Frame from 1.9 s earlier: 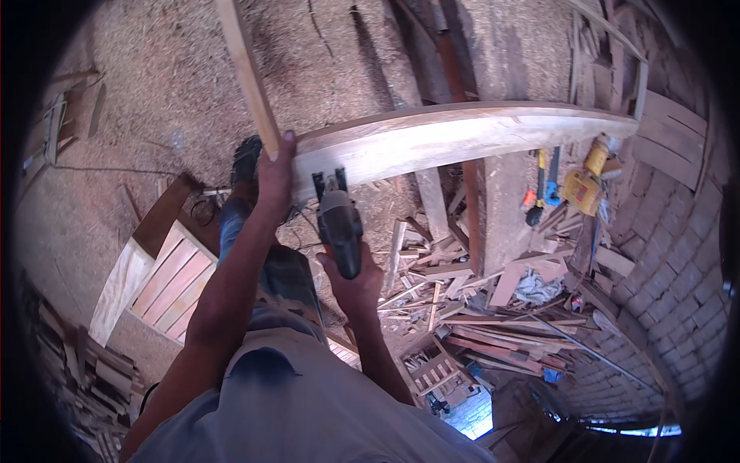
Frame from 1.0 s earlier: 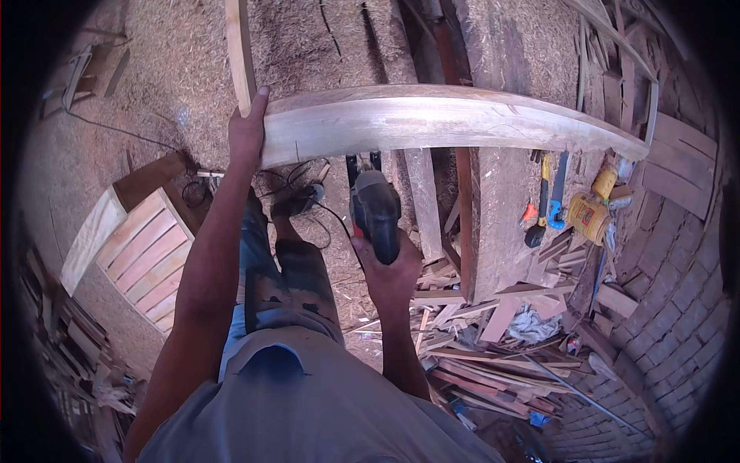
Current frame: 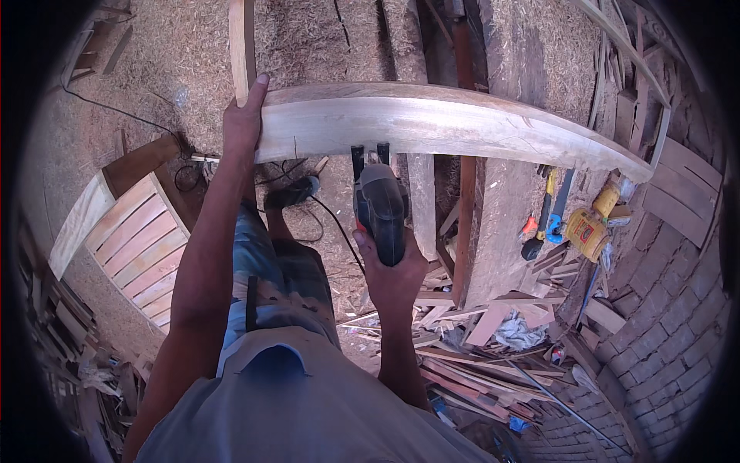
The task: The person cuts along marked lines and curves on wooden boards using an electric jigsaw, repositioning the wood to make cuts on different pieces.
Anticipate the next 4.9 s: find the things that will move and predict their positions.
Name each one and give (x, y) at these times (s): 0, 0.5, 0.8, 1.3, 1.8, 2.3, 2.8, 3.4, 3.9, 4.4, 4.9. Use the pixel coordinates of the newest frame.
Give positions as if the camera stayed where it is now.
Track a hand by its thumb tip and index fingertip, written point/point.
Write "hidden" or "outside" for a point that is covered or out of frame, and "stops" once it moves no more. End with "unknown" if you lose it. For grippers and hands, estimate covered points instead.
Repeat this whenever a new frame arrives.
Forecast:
black electric jigsaw: (380, 206) (379, 204) (380, 203) (377, 199) (371, 197) (372, 198) (374, 199) (387, 239) (427, 225) (424, 212) (428, 212)
wooden frame with wide scalloped board: (445, 123) (446, 124) (447, 126) (447, 127) (448, 128) (456, 130) (472, 129) (473, 132) (484, 135) (480, 133) (473, 132)
left hand: (267, 77)/(261, 93) (267, 79)/(262, 95) (267, 80)/(261, 97) (264, 82)/(256, 99) (261, 84)/(252, 103) (261, 83)/(253, 104) (257, 82)/(254, 102) (262, 81)/(251, 100) (391, 147)/(372, 78) (398, 156)/(381, 77) (393, 152)/(383, 85)
right hand: (357, 233)/(381, 227) (356, 232)/(380, 230) (355, 232)/(379, 230) (349, 228)/(377, 219) (344, 226)/(373, 221) (344, 226)/(375, 219) (344, 231)/(374, 217) (362, 272)/(387, 257) (403, 253)/(423, 248) (402, 236)/(423, 232) (405, 238)/(425, 233)

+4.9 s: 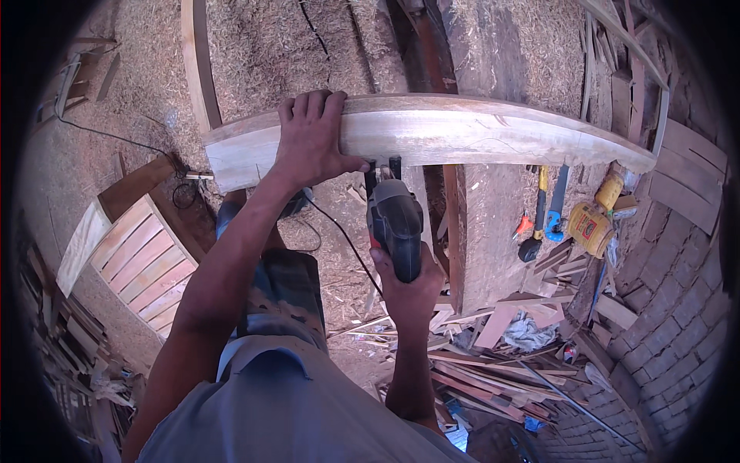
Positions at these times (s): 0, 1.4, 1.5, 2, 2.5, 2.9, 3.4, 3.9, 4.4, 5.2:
black electric jigsaw: (395, 222) (397, 211) (398, 210) (392, 215) (432, 258) (448, 214) (451, 213) (451, 211) (449, 208) (448, 201)
wooden frame with wide scalloped board: (442, 132) (432, 128) (434, 128) (474, 129) (493, 131) (482, 127) (481, 128) (481, 127) (482, 127) (490, 128)
left hand: (359, 161)/(341, 94) (363, 156)/(343, 94) (363, 153)/(342, 92) (353, 135)/(342, 96) (375, 132)/(361, 89) (407, 126)/(389, 74) (416, 154)/(393, 76) (415, 153)/(391, 78) (416, 149)/(393, 81) (420, 141)/(392, 84)
right hand: (372, 250)/(394, 243) (375, 242)/(400, 230) (375, 240)/(400, 230) (374, 247)/(397, 238) (416, 284)/(434, 275) (431, 246)/(452, 231) (434, 243)/(452, 230) (432, 243)/(453, 231) (430, 238)/(451, 229) (426, 232)/(450, 223)

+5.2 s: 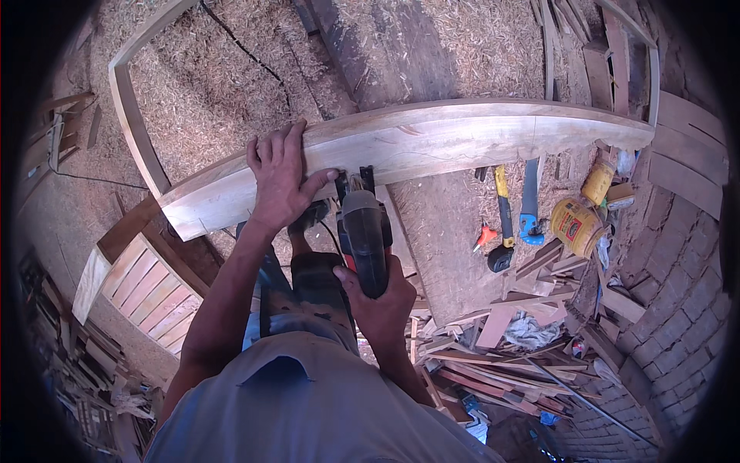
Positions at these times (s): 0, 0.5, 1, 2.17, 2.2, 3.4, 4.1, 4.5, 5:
black electric jigsaw: (363, 234) (362, 229) (359, 224) (382, 286) (384, 300) (367, 238) (359, 234) stops
wooden frame with wide scalloped board: (416, 142) (416, 141) (422, 138) (419, 133) (415, 146) (358, 139) (362, 138) (364, 138) (369, 139)
left hand: (337, 172)/(301, 120) (334, 168)/(302, 122) (332, 163)/(301, 122) (332, 165)/(299, 112) (335, 176)/(301, 117) (284, 174)/(258, 102) (325, 171)/(297, 114) (327, 173)/(297, 117) (329, 174)/(297, 123)
right hand: (337, 268)/(369, 255) (334, 263)/(366, 251) (334, 255)/(365, 243) (366, 319)/(391, 302) (370, 329)/(393, 313) (342, 271)/(373, 256) (335, 266)/(364, 252) stops

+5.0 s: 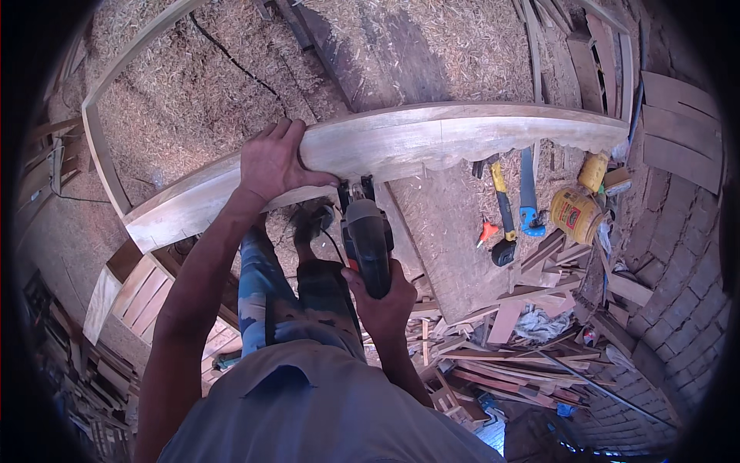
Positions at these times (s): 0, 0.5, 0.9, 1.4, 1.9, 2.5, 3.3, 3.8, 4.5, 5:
black electric jigsaw: (365, 238) (366, 234) (366, 233) (363, 229) (360, 226) (360, 224) (362, 214) (367, 236) (377, 271) (379, 373)
wooden frame with wide scalloped board: (370, 147) (373, 143) (376, 142) (377, 140) (375, 139) (374, 142) (383, 134) (405, 137) (402, 143) (397, 96)
left hand: (335, 183)/(300, 136) (337, 178)/(301, 135) (337, 175)/(301, 137) (336, 173)/(300, 139) (335, 171)/(299, 138) (333, 167)/(301, 135) (329, 147)/(299, 125) (324, 146)/(303, 133) (324, 144)/(299, 136) (235, 148)/(206, 142)
right hand: (344, 271)/(372, 259) (343, 268)/(376, 250) (341, 264)/(374, 247) (339, 261)/(369, 248) (338, 260)/(367, 246) (336, 255)/(366, 245) (337, 241)/(367, 233) (342, 266)/(381, 245) (359, 311)/(392, 282) (379, 374)/(379, 369)

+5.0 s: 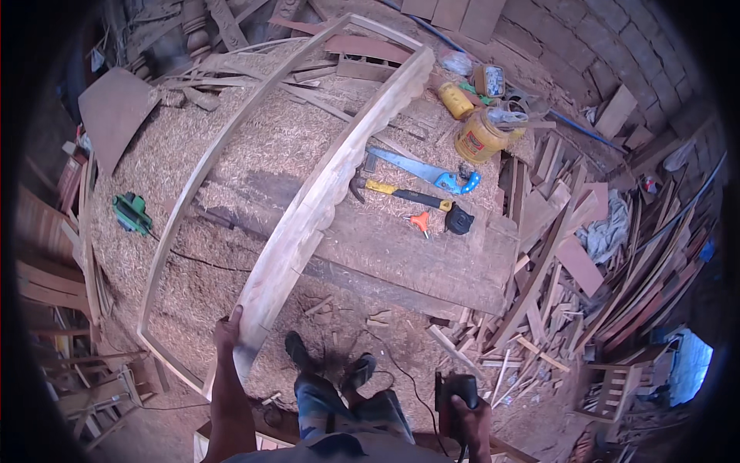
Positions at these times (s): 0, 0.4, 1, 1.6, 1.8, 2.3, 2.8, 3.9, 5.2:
black electric jigsaw: (456, 400) (434, 408) (397, 429) (359, 437) (353, 428) (343, 417) (342, 416) (335, 415) (335, 416)
wooden frame with wide scalloped board: (310, 211) (323, 205) (356, 220) (361, 267) (361, 258) (341, 248) (347, 232) stops
left hand: (241, 308)/(227, 319) (273, 298)/(259, 315) (335, 243)/(331, 267) (352, 231)/(350, 246) (350, 219)/(336, 223) (362, 174)/(364, 154) (357, 174)/(363, 157) (367, 178)/(345, 151) (370, 179)/(347, 151)
right hand: (452, 400)/(456, 398) (436, 402)/(435, 403) (411, 428)/(401, 433) (348, 447)/(352, 445) (339, 440)/(345, 440) (326, 430)/(336, 433) (323, 429)/(336, 431) (318, 429)/(333, 429) (317, 428)/(332, 430)

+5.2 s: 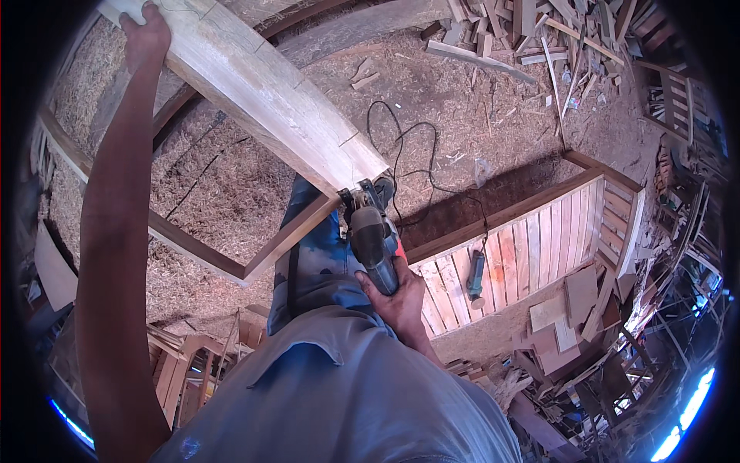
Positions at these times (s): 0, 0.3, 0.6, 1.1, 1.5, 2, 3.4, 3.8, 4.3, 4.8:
black electric jigsaw: (372, 240) (374, 238) (373, 240) (372, 237) (374, 226) (375, 219) (370, 224) (368, 222) (366, 219) (359, 216)
wooden frame with wide scalloped board: (202, 41) (201, 39) (198, 41) (193, 46) (189, 50) (190, 48) hidden (194, 54) (193, 58) (188, 57)
right hand: (360, 274)/(384, 259) (361, 274)/(384, 261) (359, 275)/(383, 264) (361, 272)/(383, 258) (365, 262)/(383, 255) (364, 255)/(389, 240) (364, 261)/(382, 249) (359, 257)/(377, 250) (354, 254)/(372, 244) (347, 251)/(366, 241)

